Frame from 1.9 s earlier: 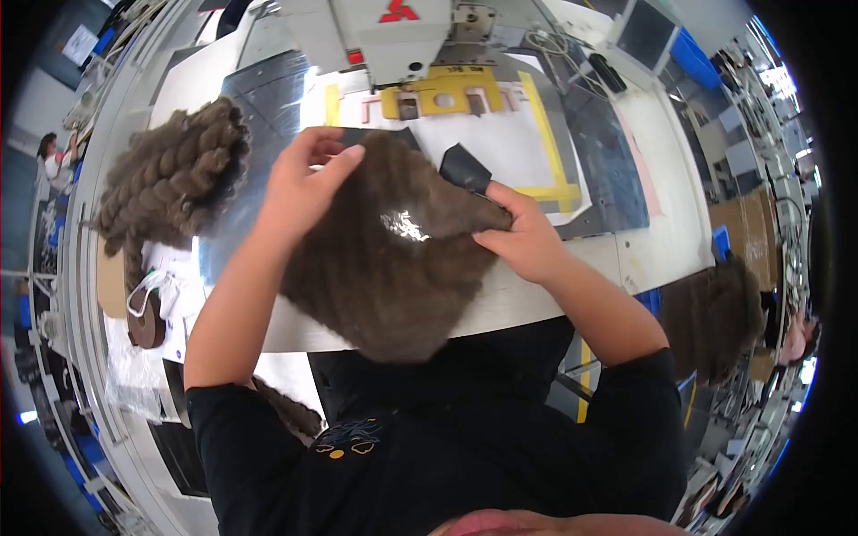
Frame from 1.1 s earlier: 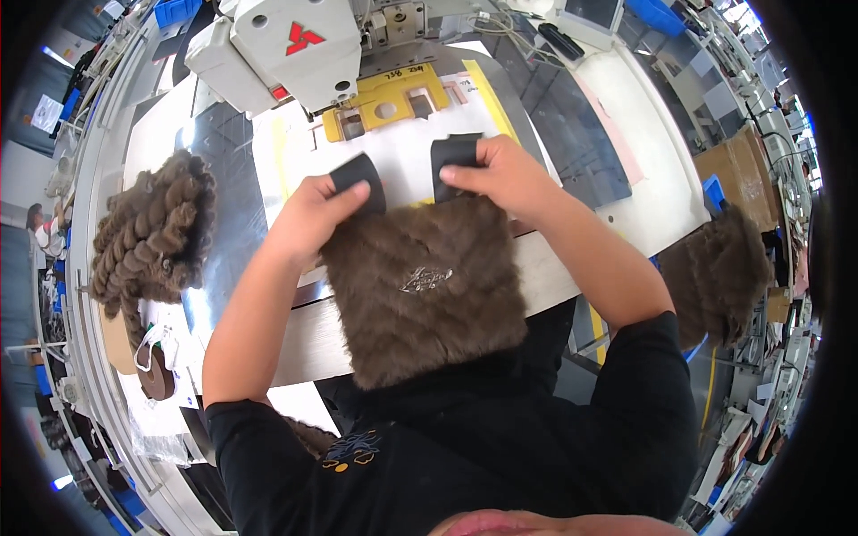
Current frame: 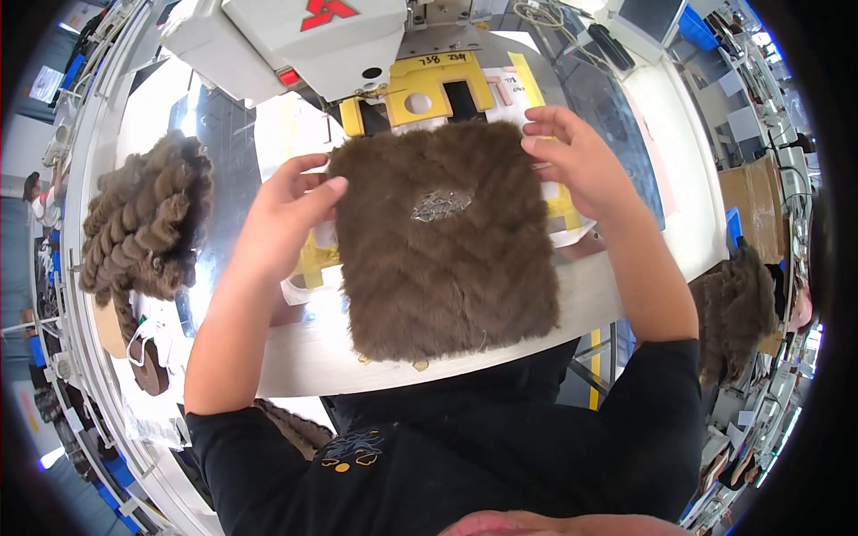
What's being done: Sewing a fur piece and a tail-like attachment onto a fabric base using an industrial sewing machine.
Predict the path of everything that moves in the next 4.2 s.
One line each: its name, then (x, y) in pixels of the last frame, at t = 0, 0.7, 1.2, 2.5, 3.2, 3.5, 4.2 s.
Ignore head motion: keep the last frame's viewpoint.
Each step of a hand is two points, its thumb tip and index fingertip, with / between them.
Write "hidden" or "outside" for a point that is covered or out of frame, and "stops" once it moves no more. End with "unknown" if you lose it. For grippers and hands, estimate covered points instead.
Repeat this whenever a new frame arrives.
brown fur panel with silver logo and black straps: (445, 241) (451, 237) (453, 239) (449, 233) (442, 210) (438, 215) (431, 219)
left hand: (338, 179)/(324, 162) (364, 183)/(358, 148) (340, 186)/(328, 166) (350, 183)/(345, 162) (341, 163)/(337, 146) (346, 196)/(352, 174) (340, 236)/(347, 219)
right hand: (527, 139)/(525, 117) (524, 164)/(521, 139) (512, 160)/(511, 139) (519, 159)/(512, 140) (508, 126)/(501, 105) (519, 160)/(512, 140) (529, 202)/(525, 186)

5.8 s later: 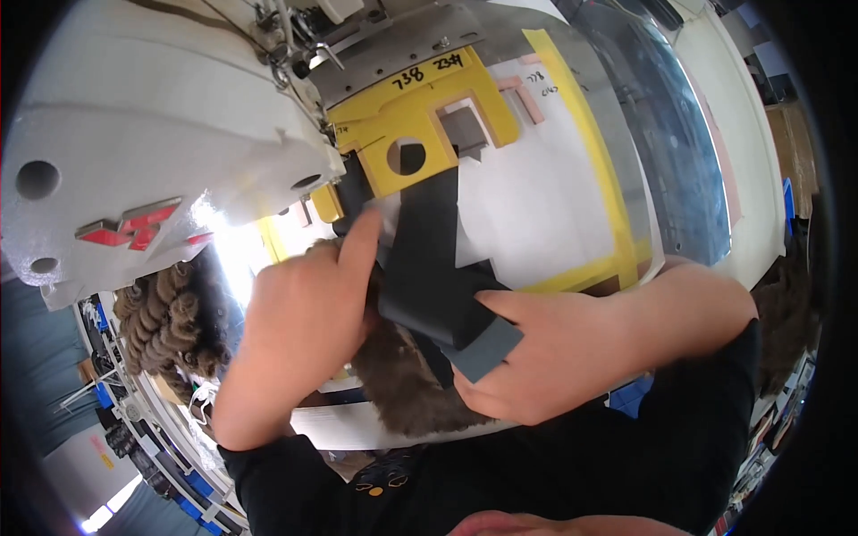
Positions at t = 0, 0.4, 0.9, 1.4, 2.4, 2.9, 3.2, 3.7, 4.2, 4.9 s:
brown fur panel with silver logo and black straps: (416, 348) (414, 363) (431, 358) (466, 329) (457, 359) (460, 347) (472, 337) (471, 335) (477, 337) (457, 272)
left hand: (353, 295)/(370, 208) (343, 253)/(353, 229) (364, 257)/(379, 217) (387, 332)/(354, 278) (362, 320)/(356, 271) (359, 306)/(354, 264) (361, 295)/(356, 257) (360, 304)/(356, 270) (365, 322)/(354, 282) (327, 216)/(318, 188)
right hand: (506, 381)/(506, 368) (499, 392)/(486, 377) (501, 394)/(491, 379) (551, 256)/(565, 238) (535, 280)/(469, 208) (581, 132)/(541, 96) (579, 120)/(556, 96) (566, 163)/(561, 119) (569, 270)/(565, 230) (536, 143)/(524, 111)

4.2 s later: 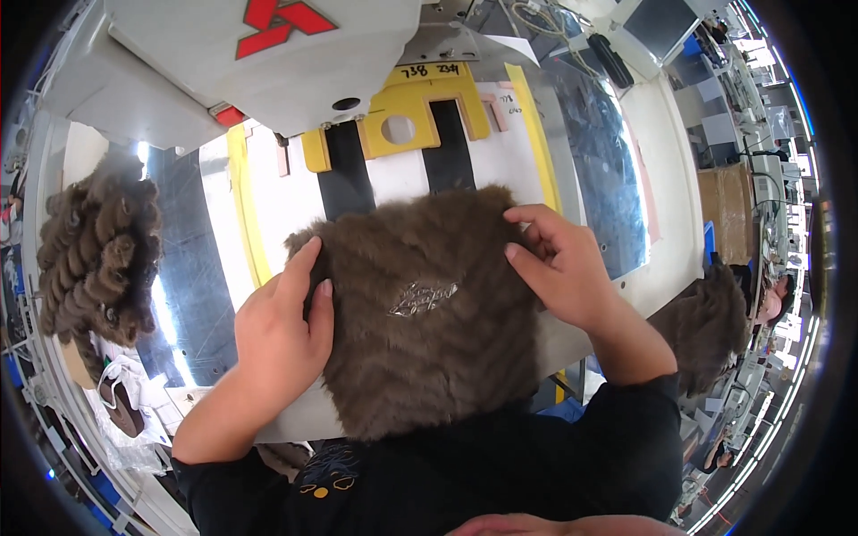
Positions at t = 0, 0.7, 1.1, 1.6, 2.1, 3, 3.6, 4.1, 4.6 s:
brown fur panel with silver logo and black straps: (429, 311) (414, 249) (416, 248) stops
left hand: (317, 291)/(314, 246) (301, 179)/(297, 152) (305, 188)/(282, 153) (297, 187)/(295, 156) (281, 191)/(286, 160) (282, 186)/(284, 185) (301, 176)/(299, 155) (310, 200)/(312, 174) (301, 170)/(302, 158)
right hand: (513, 257)/(510, 225) (497, 151)/(490, 126) (500, 149)/(494, 121) (505, 146)/(496, 130) (496, 159)/(490, 131) (492, 157)/(483, 129) (507, 138)/(493, 113) (518, 145)/(505, 119) (510, 138)/(494, 113)

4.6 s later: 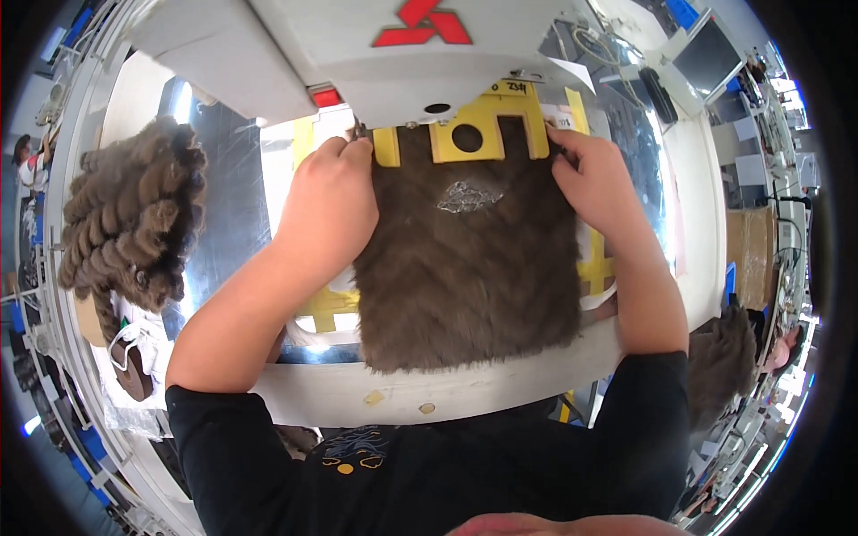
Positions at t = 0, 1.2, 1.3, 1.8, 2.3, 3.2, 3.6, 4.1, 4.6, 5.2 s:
brown fur panel with silver logo and black straps: (469, 252) (470, 214) (469, 214) (462, 211) (486, 267) stops
twisted brown fur tail strip: hidden hidden hidden (100, 229) hidden (436, 323) (402, 300) (446, 393) (473, 409) (451, 309)
left hand: (363, 163)/(363, 150) (313, 199)/(310, 184) (193, 214)/(197, 214) (94, 253)/(92, 239) unknown
right hand: (562, 160)/(549, 134) (559, 144)/(552, 117) (556, 142)/(551, 116) (546, 138)/(542, 112) (520, 366)/(568, 272) (562, 275)/(539, 251) (540, 300)/(528, 285) (449, 387)/(431, 270) (490, 377)/(514, 361) (476, 142)/(475, 146)

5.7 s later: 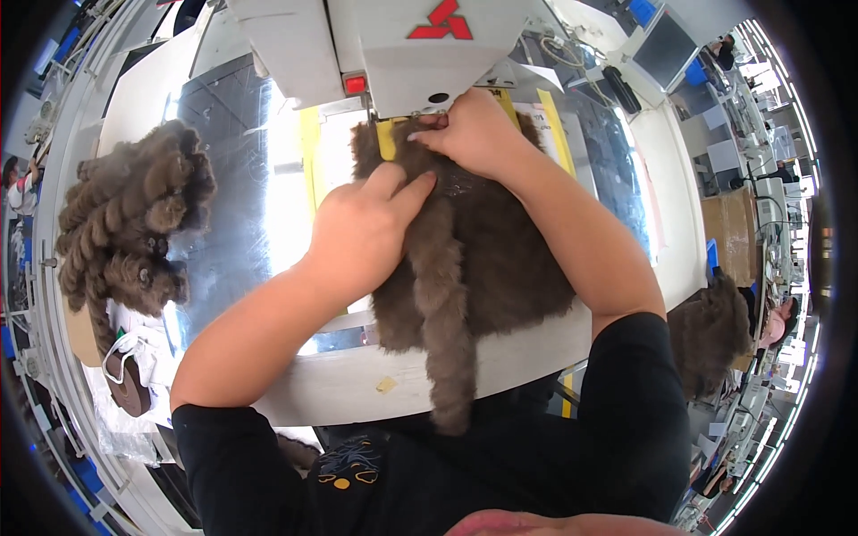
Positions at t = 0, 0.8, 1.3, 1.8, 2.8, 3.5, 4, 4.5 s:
twisted brown fur tail strip: (438, 279) (425, 270) (429, 271) (432, 274) (441, 264) (435, 260) (441, 263) (464, 260)
left hand: (395, 218)/(425, 178) (384, 185)/(400, 151) (387, 177)/(398, 150) (387, 172)/(397, 153) (390, 184)/(402, 158) (396, 182)/(398, 172) (397, 181)/(405, 165) (431, 208)/(442, 171)
right hand: (412, 138)/(419, 121) (409, 134)/(435, 130) (412, 127)/(425, 120) (415, 127)/(429, 122) (450, 164)/(430, 150) (454, 156)/(436, 153) (463, 152)/(442, 150) (471, 148)/(444, 147)

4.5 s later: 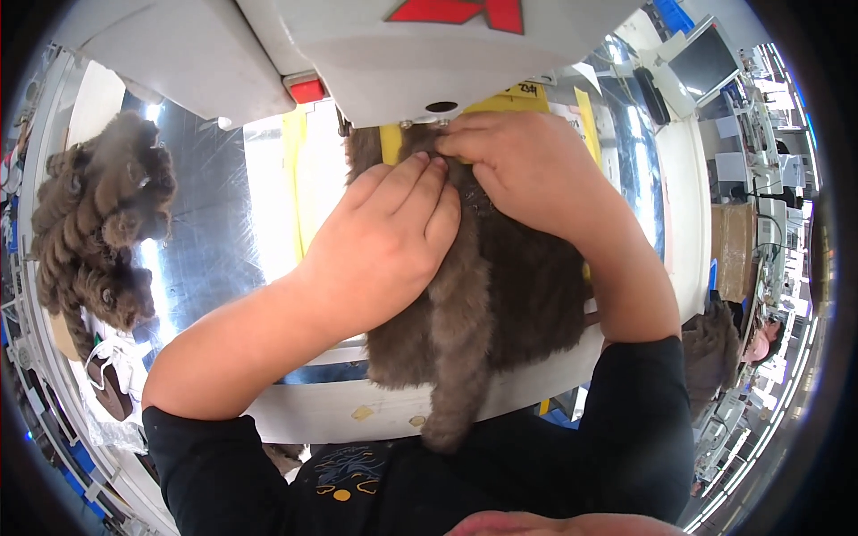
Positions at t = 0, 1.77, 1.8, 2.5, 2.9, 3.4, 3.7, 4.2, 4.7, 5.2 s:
twisted brown fur tail strip: (460, 295) (435, 288) (434, 290) (421, 292) (421, 294) (425, 303) (428, 305) (421, 306) (424, 314) (210, 344)
left hand: (427, 230)/(444, 184) (394, 188)/(404, 149) (393, 187)/(404, 149) (376, 178)/(387, 155) (376, 185)/(394, 158) (380, 218)/(396, 187) (383, 227)/(401, 196) (374, 220)/(392, 189) (438, 403)/(474, 375) (165, 452)/(139, 412)
right hand: (482, 154)/(449, 148) (474, 124)/(442, 112) (477, 128)/(444, 116) (451, 153)/(412, 142) (454, 159)/(420, 148) (459, 186)/(430, 181) (468, 191)/(465, 192) (457, 194)/(451, 194) (445, 185)/(413, 168) (407, 194)/(392, 180)

